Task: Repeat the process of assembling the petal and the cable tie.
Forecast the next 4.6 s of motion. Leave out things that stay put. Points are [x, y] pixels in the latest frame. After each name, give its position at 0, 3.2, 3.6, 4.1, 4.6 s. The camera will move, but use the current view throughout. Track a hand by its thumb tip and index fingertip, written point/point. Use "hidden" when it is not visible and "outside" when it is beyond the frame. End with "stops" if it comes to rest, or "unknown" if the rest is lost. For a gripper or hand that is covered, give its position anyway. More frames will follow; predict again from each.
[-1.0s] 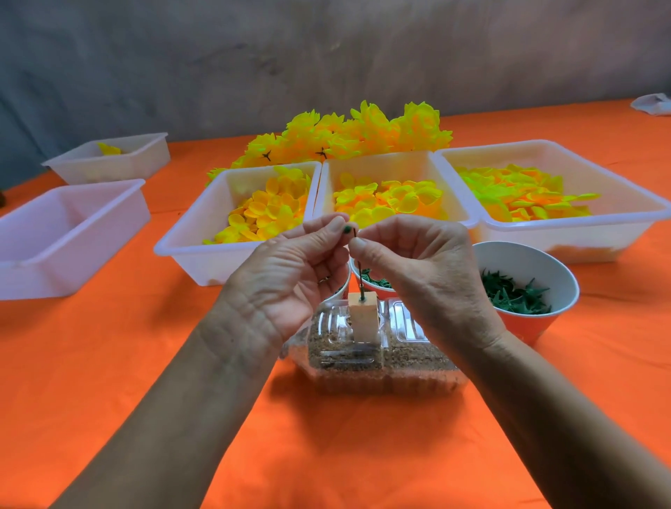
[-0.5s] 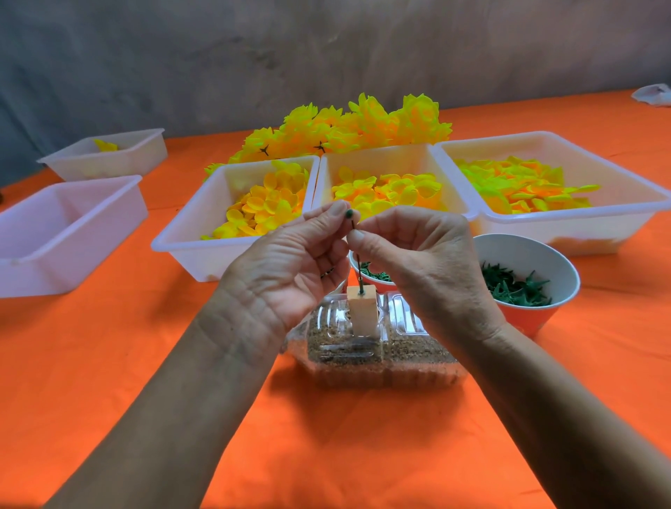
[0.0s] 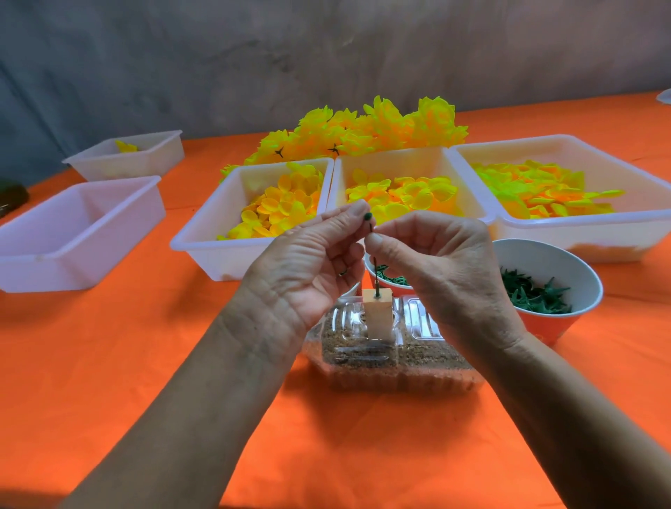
small green plastic tube piece: [368, 217] [335, 203] hidden hidden hidden
left hand: [368, 214]/[372, 217] [331, 205]/[334, 204] [311, 240]/[317, 235] [323, 256]/[330, 254] [322, 267]/[331, 261]
right hand: [359, 236]/[361, 240] [374, 197]/[373, 209] [376, 226]/[375, 233] [380, 243]/[376, 253] [376, 252]/[373, 263]

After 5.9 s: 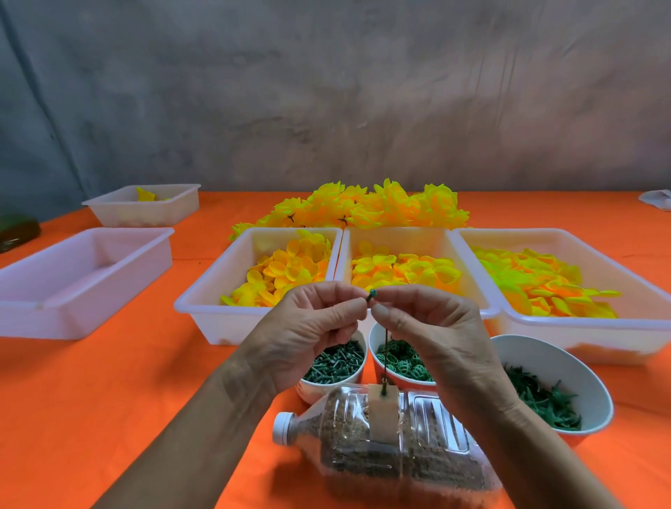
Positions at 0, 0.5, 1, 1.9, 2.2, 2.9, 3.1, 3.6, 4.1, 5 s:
small green plastic tube piece: [371, 296] [377, 300] [379, 292] [382, 318] [382, 319] [387, 327] [390, 333] [385, 367] hidden hidden
left hand: [364, 310]/[372, 305] [370, 314]/[378, 311] [379, 298]/[379, 293] [379, 322]/[383, 312] [379, 323]/[381, 311] [390, 323]/[389, 319] [389, 329]/[399, 329] [391, 373]/[386, 375] [326, 313]/[331, 312] [298, 265]/[294, 268]
right hand: [377, 312]/[370, 297] [379, 315]/[372, 298] [385, 304]/[378, 287] [390, 345]/[381, 332] [382, 336]/[379, 329] [382, 337]/[379, 332] [374, 347]/[376, 343] [387, 360]/[389, 356] [372, 383]/[371, 376] [375, 392]/[375, 385]

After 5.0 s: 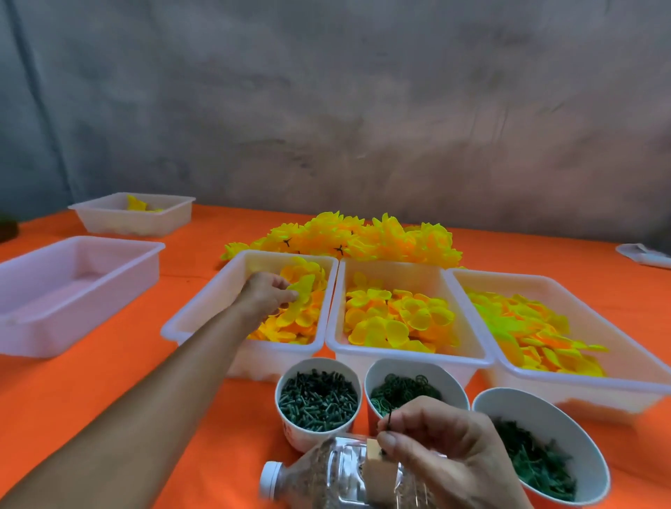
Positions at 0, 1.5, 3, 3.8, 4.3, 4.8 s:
yellow fabric flower petal: [299, 291] [412, 328] [413, 328] [418, 312] [420, 299] [413, 311]
left hand: [295, 296]/[292, 299] [383, 312]/[382, 320] [414, 308]/[424, 316] [399, 293]/[403, 313] [408, 301]/[406, 299] [401, 303]/[400, 304]
right hand: [375, 447]/[378, 441] [448, 336]/[444, 339] [443, 329]/[423, 307] [431, 314]/[425, 311] [442, 291]/[436, 320] [419, 328]/[411, 330]

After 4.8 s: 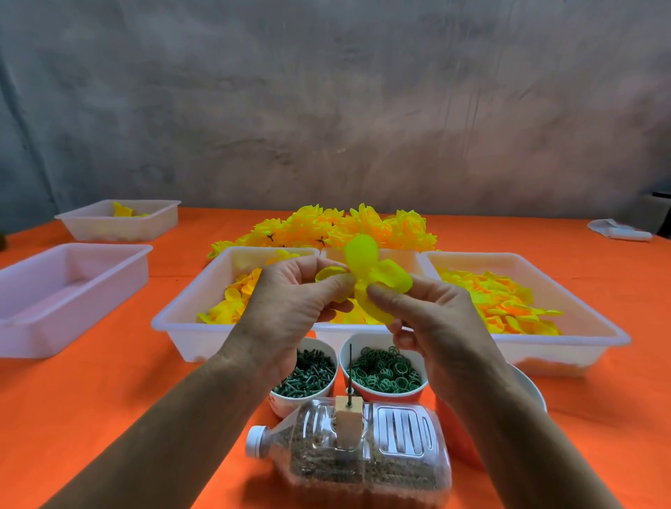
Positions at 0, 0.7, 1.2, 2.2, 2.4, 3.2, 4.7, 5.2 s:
yellow fabric flower petal: [364, 280] [361, 312] [360, 336] [349, 354] [351, 361] [352, 403] stops
left hand: [355, 275]/[353, 276] [337, 309]/[330, 297] [352, 351]/[346, 354] [343, 345]/[341, 330] [337, 342]/[334, 338] [338, 379]/[333, 391] [365, 385]/[358, 384] [364, 391]/[352, 395]
right hand: [366, 293]/[363, 297] [356, 311]/[358, 313] [359, 340]/[351, 340] [349, 353]/[346, 344] [352, 352]/[348, 329] [355, 381]/[357, 390] [375, 369]/[375, 376] [378, 340]/[377, 346]

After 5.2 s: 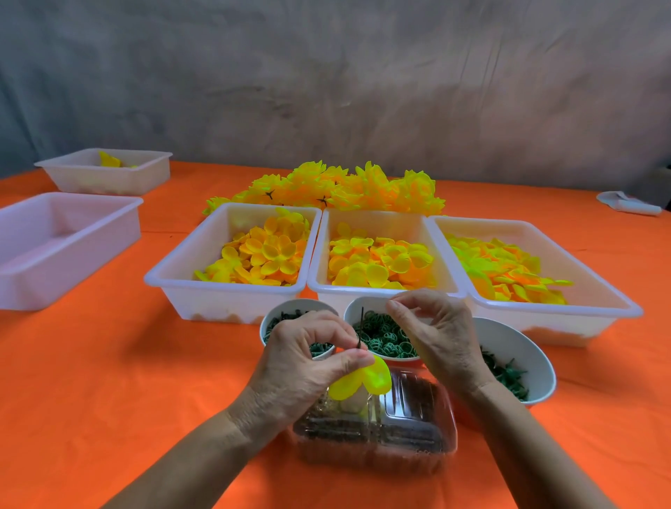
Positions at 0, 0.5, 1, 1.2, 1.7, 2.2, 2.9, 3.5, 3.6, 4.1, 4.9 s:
left hand: [374, 356]/[362, 360] [372, 362]/[362, 343] [354, 339]/[347, 349] [348, 343]/[342, 347] [357, 357]/[349, 346] [355, 356]/[348, 343] [346, 347]/[342, 334] [373, 353]/[363, 353] [371, 354]/[361, 353] [371, 357]/[362, 355] [374, 356]/[365, 356]
right hand: [386, 304]/[385, 310] [387, 298]/[386, 303] [367, 349]/[363, 346] [364, 355]/[363, 347] [361, 361]/[365, 361] [356, 361]/[364, 359] [364, 348]/[369, 355] [400, 270]/[397, 272] [406, 270]/[404, 268] [401, 320]/[393, 328] [397, 310]/[390, 305]

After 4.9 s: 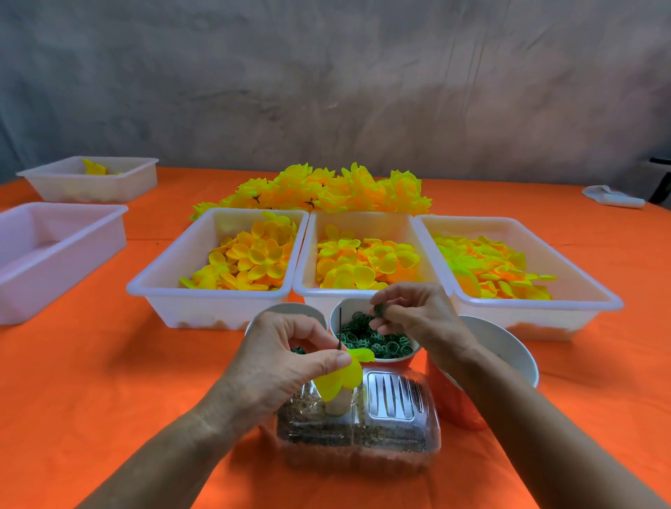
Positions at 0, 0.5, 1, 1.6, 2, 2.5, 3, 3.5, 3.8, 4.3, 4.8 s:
green plastic spoked ring: [379, 310] [371, 307] [362, 304] [350, 295] [333, 308] [332, 311] [333, 313] [336, 310] [336, 312] [336, 315] [334, 318]
right hand: [381, 311]/[373, 307] [382, 314]/[375, 312] [362, 302]/[357, 294] [356, 310]/[355, 278] [332, 328]/[339, 293] [328, 328]/[337, 293] [327, 328]/[337, 297] [329, 322]/[334, 298] [330, 328]/[338, 300] [328, 329]/[338, 302] [332, 334]/[344, 291]

